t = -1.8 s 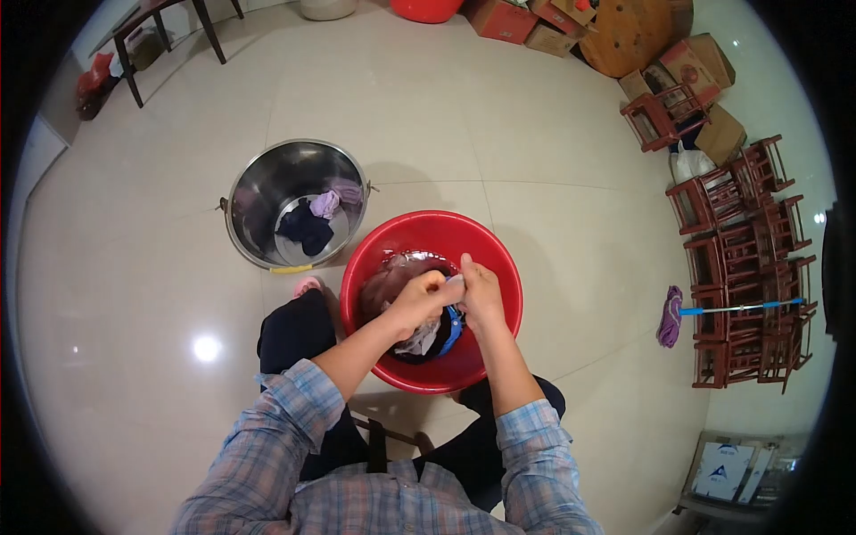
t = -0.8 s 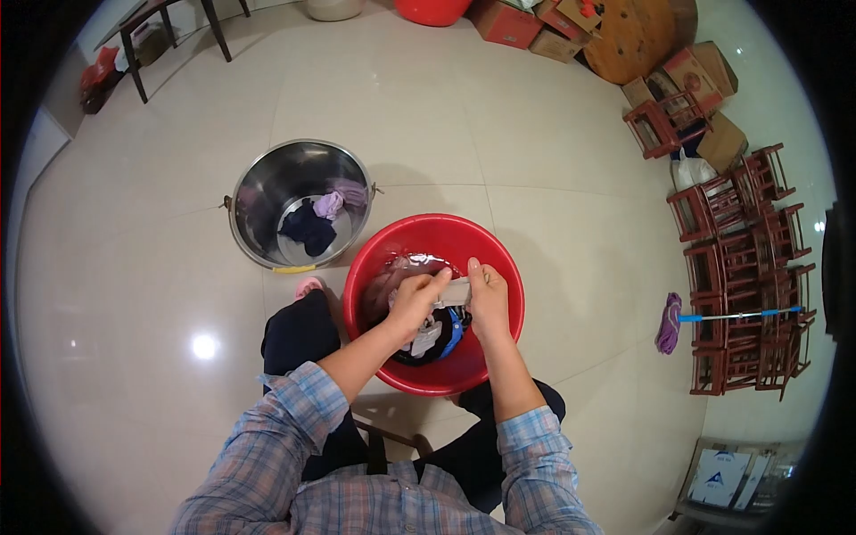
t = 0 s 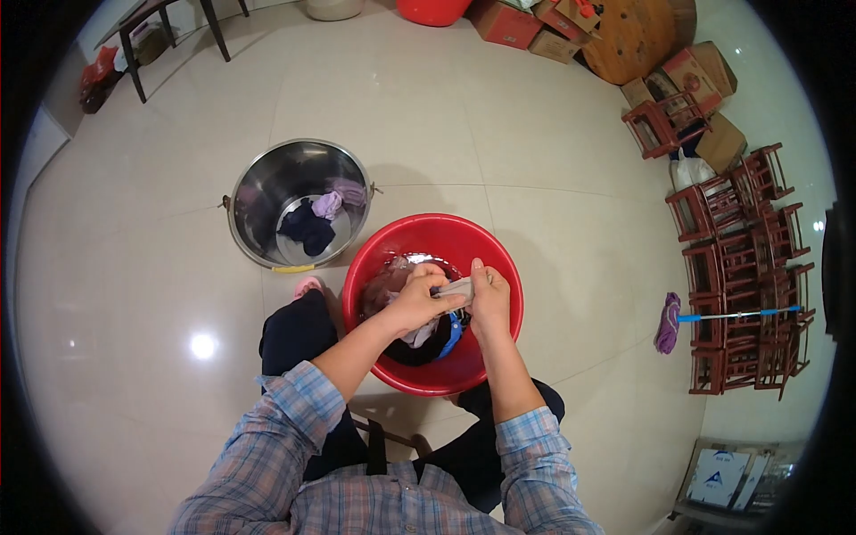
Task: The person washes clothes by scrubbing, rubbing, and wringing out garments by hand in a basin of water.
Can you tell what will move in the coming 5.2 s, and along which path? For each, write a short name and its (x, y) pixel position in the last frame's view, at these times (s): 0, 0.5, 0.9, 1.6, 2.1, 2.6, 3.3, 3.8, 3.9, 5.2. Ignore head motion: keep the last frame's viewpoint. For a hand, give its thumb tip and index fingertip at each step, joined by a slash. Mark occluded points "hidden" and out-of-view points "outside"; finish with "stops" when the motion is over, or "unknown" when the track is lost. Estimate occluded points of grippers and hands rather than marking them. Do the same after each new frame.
light gray garment: (451, 293) (440, 291) (418, 330) (417, 339) (426, 307) (426, 322) (441, 297) (415, 335) (420, 335) (409, 297)
left hand: (458, 295)/(450, 289) (427, 282)/(434, 282) (412, 266)/(429, 283) (413, 273)/(431, 290) (422, 273)/(433, 291) (420, 274)/(430, 289) (442, 273)/(439, 291) (419, 268)/(433, 280) (424, 282)/(436, 292) (411, 286)/(409, 279)
right hand: (480, 259)/(473, 281) (464, 261)/(456, 283) (426, 277)/(431, 288) (429, 276)/(434, 290) (440, 269)/(433, 293) (428, 277)/(436, 290) (462, 264)/(455, 277) (419, 289)/(428, 299) (434, 274)/(438, 287) (452, 279)/(444, 277)

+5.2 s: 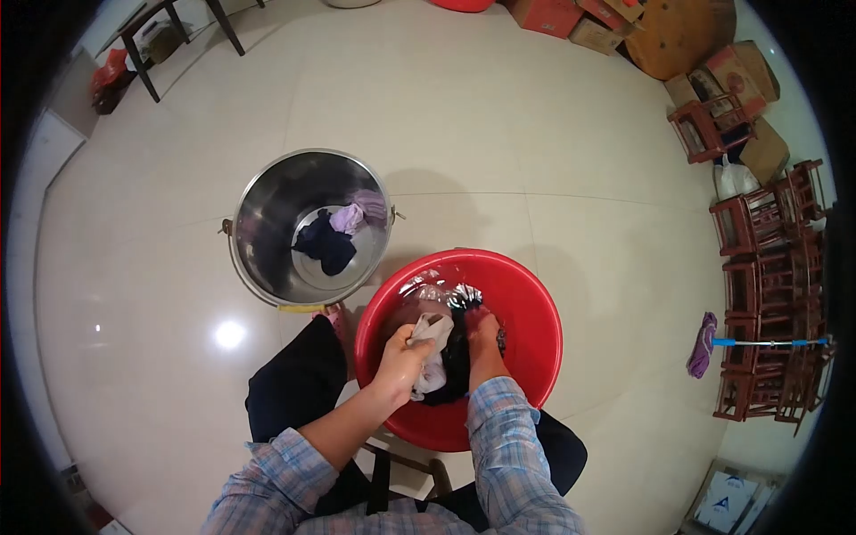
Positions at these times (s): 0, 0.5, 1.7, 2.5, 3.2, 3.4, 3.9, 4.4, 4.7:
light gray garment: (431, 353) (434, 378) (453, 355) (431, 407) (447, 371) (449, 373) (465, 392) (465, 371) (452, 375)
left hand: (434, 342)/(432, 331) (428, 328)/(440, 321) (441, 329)/(455, 343) (447, 335)/(462, 349) (443, 330)/(453, 351) (444, 330)/(454, 345) (470, 368)/(472, 346) (453, 366)/(463, 362) (453, 338)/(457, 353)
right hand: (484, 305)/(475, 302) (453, 328)/(434, 322) (480, 330)/(477, 317) (450, 344)/(455, 354) (475, 357)/(475, 333) (480, 378)/(470, 351) (498, 386)/(493, 392) (510, 363)/(504, 368) (495, 361)/(491, 351)

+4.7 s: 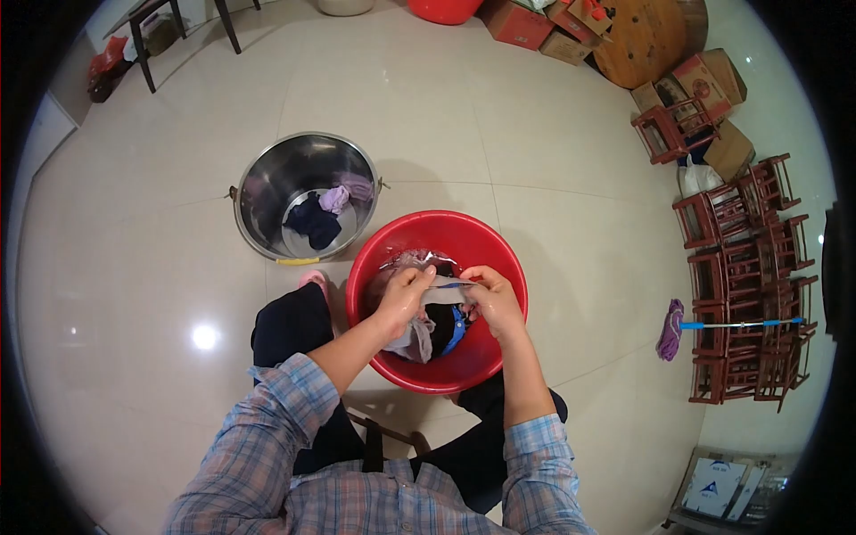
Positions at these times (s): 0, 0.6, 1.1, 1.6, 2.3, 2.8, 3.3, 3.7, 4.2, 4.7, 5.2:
light gray garment: (433, 302) (418, 338) (439, 314) (438, 308) (443, 305) (449, 299) (448, 291) (451, 293) (451, 287) (449, 295) (450, 295)
left hand: (433, 269)/(436, 286) (426, 272)/(439, 284) (442, 275)/(453, 288) (441, 296)/(446, 289) (439, 302)/(443, 287) (449, 297)/(452, 290) (441, 298)/(446, 290) (439, 301)/(447, 287) (433, 300)/(443, 289) (437, 304)/(446, 299) (448, 300)/(453, 292)
right hand: (469, 287)/(465, 280) (434, 278)/(438, 294) (484, 260)/(469, 275) (465, 281)/(471, 262) (477, 289)/(480, 263) (473, 288)/(487, 257) (475, 282)/(481, 258) (482, 282)/(478, 263) (489, 281)/(487, 254) (480, 268)/(476, 274) (482, 270)/(474, 276)

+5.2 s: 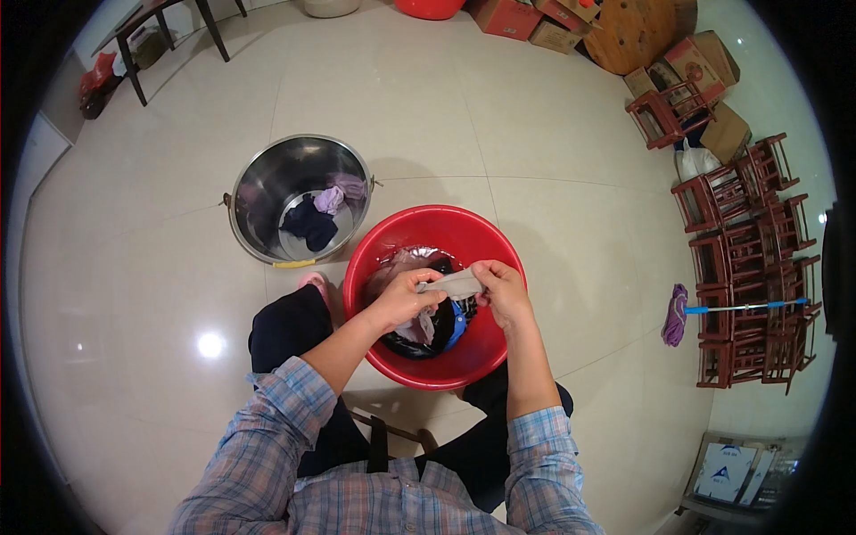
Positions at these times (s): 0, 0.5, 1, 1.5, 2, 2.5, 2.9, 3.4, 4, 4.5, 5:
light gray garment: (447, 290) (436, 289) (418, 334) (415, 345) (423, 317) (419, 332) (418, 339) (419, 339) (416, 344) (419, 323) (416, 305)
left hand: (445, 295)/(450, 287) (425, 270)/(431, 273) (418, 267)/(431, 281) (412, 274)/(423, 287) (415, 269)/(422, 285) (419, 270)/(430, 286) (414, 270)/(425, 288) (413, 272)/(426, 286) (410, 265)/(424, 278) (416, 264)/(421, 290) (421, 282)/(415, 280)
right hand: (478, 262)/(470, 269) (468, 251)/(451, 272) (425, 268)/(432, 288) (410, 276)/(419, 293) (434, 268)/(433, 287) (428, 267)/(432, 283) (419, 271)/(426, 289) (421, 269)/(428, 287) (412, 277)/(422, 293) (414, 269)/(413, 287) (453, 271)/(444, 271)

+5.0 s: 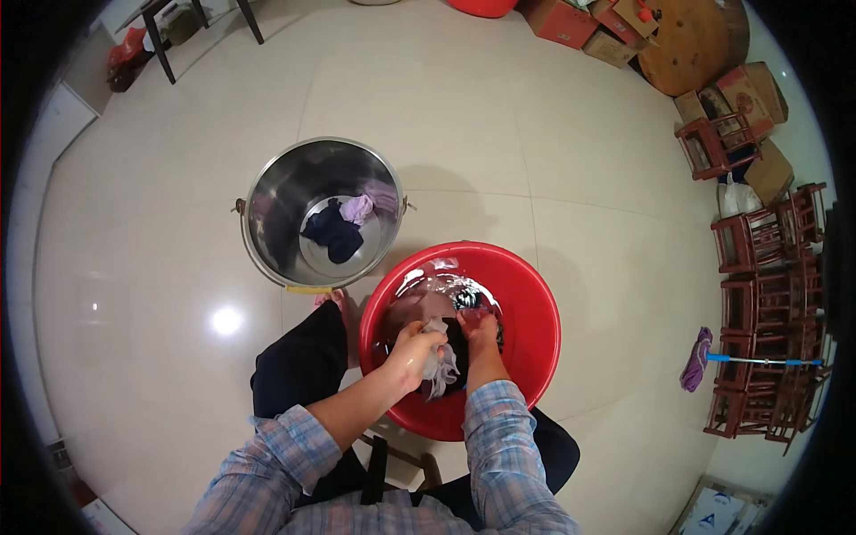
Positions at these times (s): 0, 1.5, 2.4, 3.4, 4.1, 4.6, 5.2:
light gray garment: (439, 358) (442, 382) (453, 366) (460, 369) (470, 345) (464, 398) (451, 421)
left hand: (447, 334)/(442, 329) (451, 317)/(459, 335) (458, 316)/(468, 341) (470, 326)/(475, 345) (471, 335)/(475, 322) (481, 368)/(481, 358) (478, 346)/(481, 368)
right hand: (483, 303)/(474, 301) (455, 321)/(463, 332) (482, 312)/(473, 327) (494, 305)/(478, 321) (498, 331)/(485, 330) (511, 365)/(500, 367) (497, 357)/(493, 364)

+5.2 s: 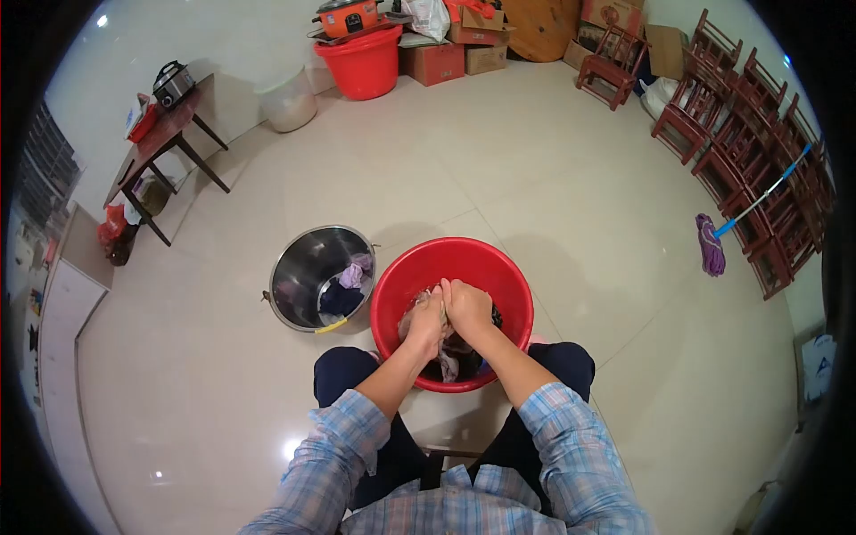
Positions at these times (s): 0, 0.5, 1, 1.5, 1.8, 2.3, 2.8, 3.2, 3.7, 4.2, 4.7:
light gray garment: (448, 352) (446, 327) (446, 310) (447, 312) (449, 307) (454, 304) (437, 334) (449, 322) (448, 321) (461, 304) (445, 313)
left hand: (436, 289)/(449, 304) (425, 272)/(444, 289) (432, 277)/(441, 280) (429, 292)/(436, 283) (429, 287)/(438, 281) (432, 273)/(437, 288) (439, 281)/(449, 297) (429, 274)/(447, 295) (433, 276)/(449, 295) (443, 305)/(447, 302) (422, 291)/(427, 286)
right hand: (443, 282)/(453, 296) (446, 262)/(442, 288) (458, 276)/(463, 282) (474, 267)/(473, 269) (480, 274)/(478, 271) (467, 268)/(461, 263) (435, 275)/(445, 287) (446, 270)/(453, 283) (456, 287)/(450, 286) (486, 265)/(481, 272) (475, 291)/(466, 283)

